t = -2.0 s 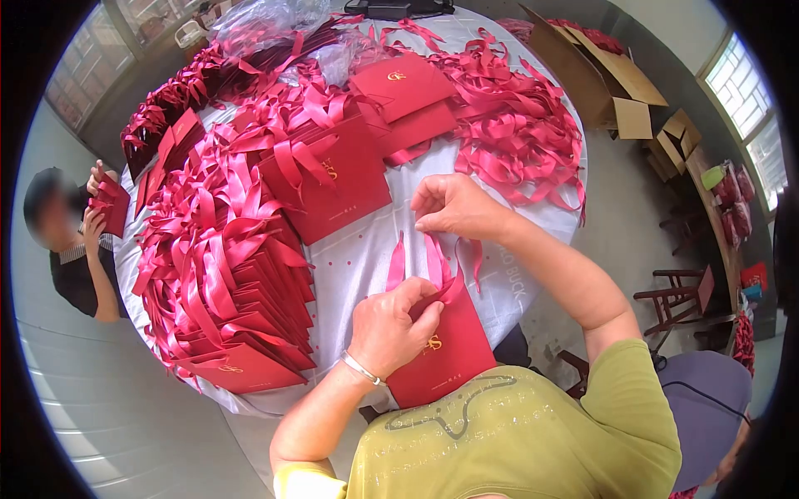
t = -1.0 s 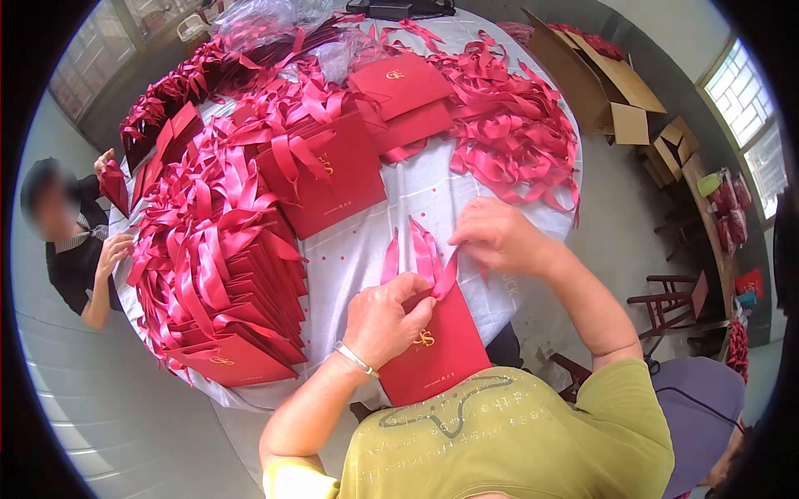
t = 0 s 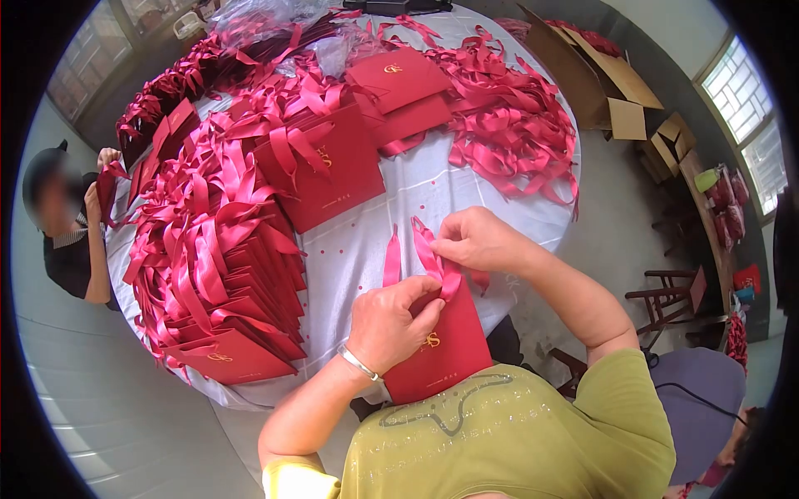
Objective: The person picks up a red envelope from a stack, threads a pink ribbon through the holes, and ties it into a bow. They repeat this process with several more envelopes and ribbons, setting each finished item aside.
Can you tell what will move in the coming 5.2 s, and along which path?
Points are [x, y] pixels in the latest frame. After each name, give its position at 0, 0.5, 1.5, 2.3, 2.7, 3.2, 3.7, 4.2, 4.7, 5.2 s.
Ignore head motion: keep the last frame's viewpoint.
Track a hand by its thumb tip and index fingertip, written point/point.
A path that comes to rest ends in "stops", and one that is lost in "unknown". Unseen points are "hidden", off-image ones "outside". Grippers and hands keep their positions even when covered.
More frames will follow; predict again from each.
pink satin ribbon: [449, 279] [456, 284] [462, 326] [447, 326] [455, 338] [449, 330] [442, 319] [442, 330] [467, 307] [452, 305]
right hand: [434, 247]/[445, 253] [474, 274]/[471, 270] [507, 383]/[497, 382] [496, 314]/[494, 302] [449, 260]/[447, 261] [426, 257]/[431, 242] [414, 220]/[419, 204] [469, 331]/[462, 308] [527, 365]/[508, 329] [491, 282]/[480, 275]

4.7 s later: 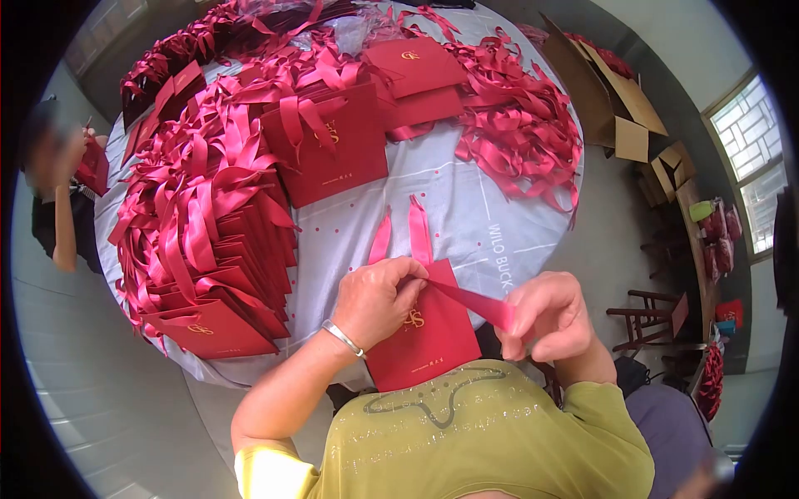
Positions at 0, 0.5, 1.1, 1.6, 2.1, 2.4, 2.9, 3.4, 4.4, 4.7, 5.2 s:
red paper gift bag with gold logo: [418, 328] [417, 323] [426, 318] [436, 313] [430, 312] [430, 311] [429, 313] [430, 314] [439, 318] [445, 319] [449, 325]
pink satin ribbon: [468, 299] [450, 294] [445, 296] [469, 280] [452, 283] [443, 276] [441, 278] [441, 278] [449, 318] [454, 328] [441, 329]
left hand: [419, 281]/[417, 273] [418, 277]/[413, 268] [384, 282]/[389, 272] [390, 282]/[400, 273] [389, 280]/[396, 276] [388, 280]/[395, 276] [388, 280]/[395, 278] [388, 280]/[395, 278] [405, 297]/[405, 279] [411, 297]/[408, 280] [417, 310]/[426, 294]
right hand: [522, 364]/[509, 326] [498, 276]/[489, 268] [443, 265]/[436, 258] [458, 239]/[444, 222] [438, 258]/[423, 252] [425, 277]/[420, 272] [423, 285]/[416, 277] [413, 286]/[410, 282] [408, 259]/[404, 260] [413, 281]/[400, 276] [408, 255]/[409, 240]

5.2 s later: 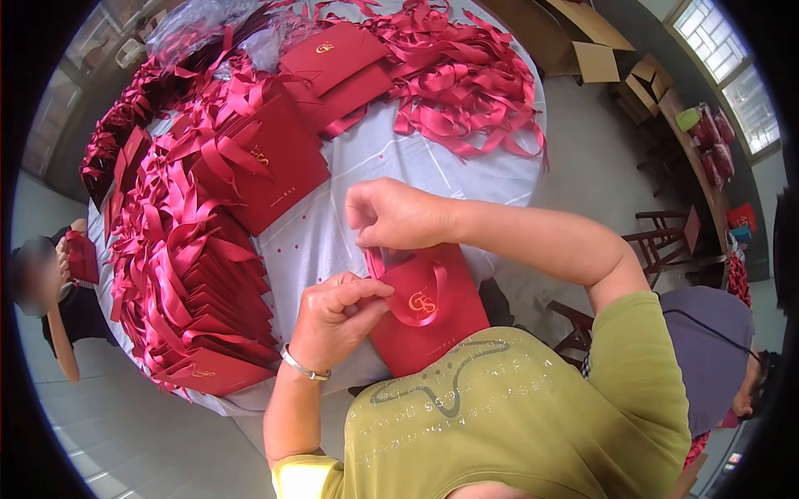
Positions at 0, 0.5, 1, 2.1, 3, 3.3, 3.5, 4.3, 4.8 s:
red paper gift bag with gold logo: [426, 312] [425, 308] [424, 308] [267, 179] stops
pink satin ribbon: [415, 319] [404, 276] [405, 273] [244, 154] stops
red paper gift bag with gold logo: [332, 56] [332, 56] [332, 56] [332, 56] [319, 51] [318, 47] [329, 4] [371, 309] [379, 307]
left hand: [383, 307]/[387, 290] [384, 304]/[372, 278] [376, 288]/[375, 276] [314, 249]/[275, 224] [330, 249]/[322, 233] [321, 249]/[316, 236] [318, 253]/[315, 239] [351, 262]/[338, 255] [355, 261]/[339, 255]
right hand: [362, 253]/[360, 237] [346, 181]/[351, 172] [424, 209]/[438, 202] [314, 127]/[312, 112] [335, 80]/[325, 35] [327, 55]/[324, 38] [333, 28]/[334, 15] [376, 324]/[367, 308] [426, 155]/[426, 146]

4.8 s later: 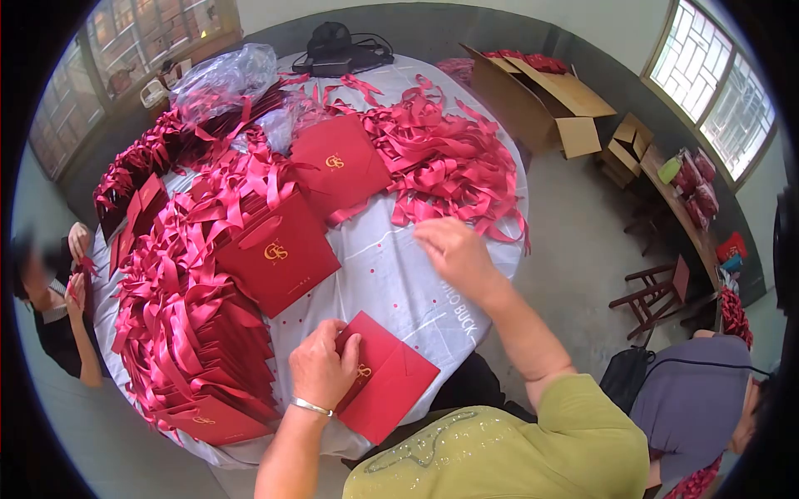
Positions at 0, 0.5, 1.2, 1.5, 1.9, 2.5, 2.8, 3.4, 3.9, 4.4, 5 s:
red paper gift bag with gold logo: [375, 378] [376, 378] [370, 388] [362, 384] [365, 388] [367, 391] [365, 397] [375, 400] [380, 402] stops
pink satin ribbon: hidden [417, 212] [437, 277] [425, 280] [421, 286] [426, 305] [420, 313] [404, 354] [401, 347] [396, 342] [415, 333]
left hand: [355, 337]/[341, 330] [349, 341]/[337, 331] [359, 351]/[358, 345] [351, 350]/[363, 347] [347, 349]/[364, 348] [351, 349]/[362, 349] [353, 354]/[363, 352] [375, 368]/[361, 359] [376, 372]/[355, 366] [374, 364]/[356, 359] [374, 362]/[358, 358]
right hand: [418, 246]/[418, 238] [413, 216]/[419, 212] [384, 341]/[383, 332] [381, 340]/[378, 331] [375, 348]/[372, 340] [373, 360]/[370, 356] [366, 363]/[368, 359] [370, 348]/[363, 345] [361, 346]/[355, 337] [411, 333]/[396, 307] [477, 304]/[480, 290]

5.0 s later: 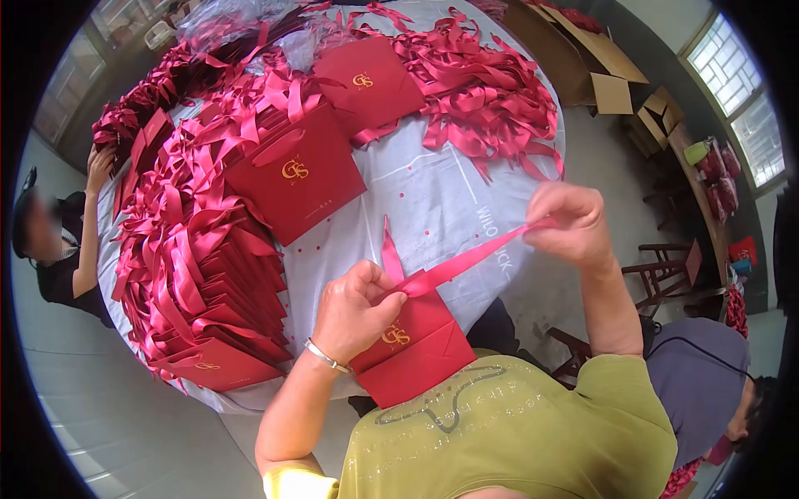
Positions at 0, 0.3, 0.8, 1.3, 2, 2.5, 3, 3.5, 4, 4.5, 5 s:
red paper gift bag with gold logo: [407, 341] [405, 342] [402, 339] [403, 329] [423, 317] [416, 320] [418, 321] [422, 324] [432, 323] stops
pink satin ribbon: [452, 266] [443, 258] [436, 254] [388, 264] [414, 250] [409, 256] [414, 257] [437, 280] [441, 307] [425, 295] [425, 292]
left hand: [399, 298]/[381, 292] [397, 297]/[380, 293] [387, 289]/[376, 285] [375, 284]/[382, 275] [369, 292]/[383, 286] [365, 293]/[380, 289] [366, 293]/[379, 289] [389, 299]/[374, 288] [391, 303]/[375, 295] [397, 307]/[389, 298] [396, 304]/[388, 295]
right hand: [523, 240]/[530, 224] [516, 238]/[533, 211] [522, 190]/[497, 159] [403, 284]/[395, 275] [429, 263]/[421, 255] [398, 296]/[395, 291] [390, 295]/[391, 289] [389, 274]/[386, 273] [392, 294]/[384, 282] [362, 201]/[368, 187] [389, 198]/[388, 195]

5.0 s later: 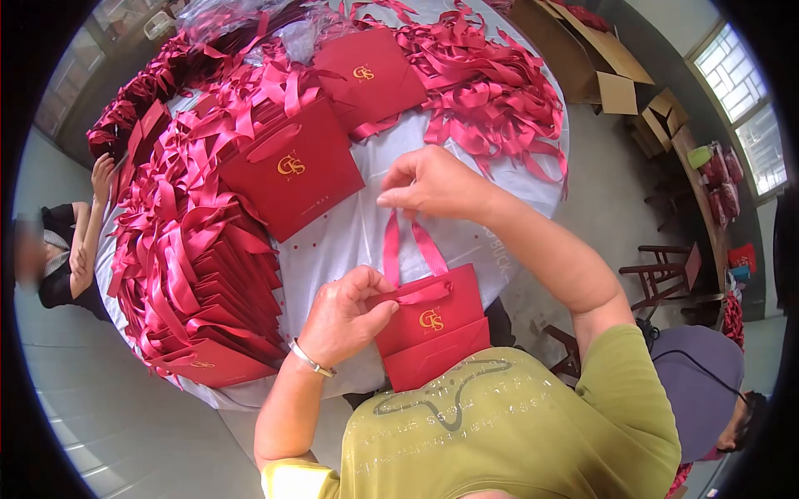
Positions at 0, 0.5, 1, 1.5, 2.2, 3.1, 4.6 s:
right hand: [387, 196]/[386, 192] [405, 222]/[419, 215] [410, 204]/[424, 201] [481, 269]/[488, 273] [462, 266]/[472, 263] [413, 301]/[411, 288] [435, 236]/[450, 239]

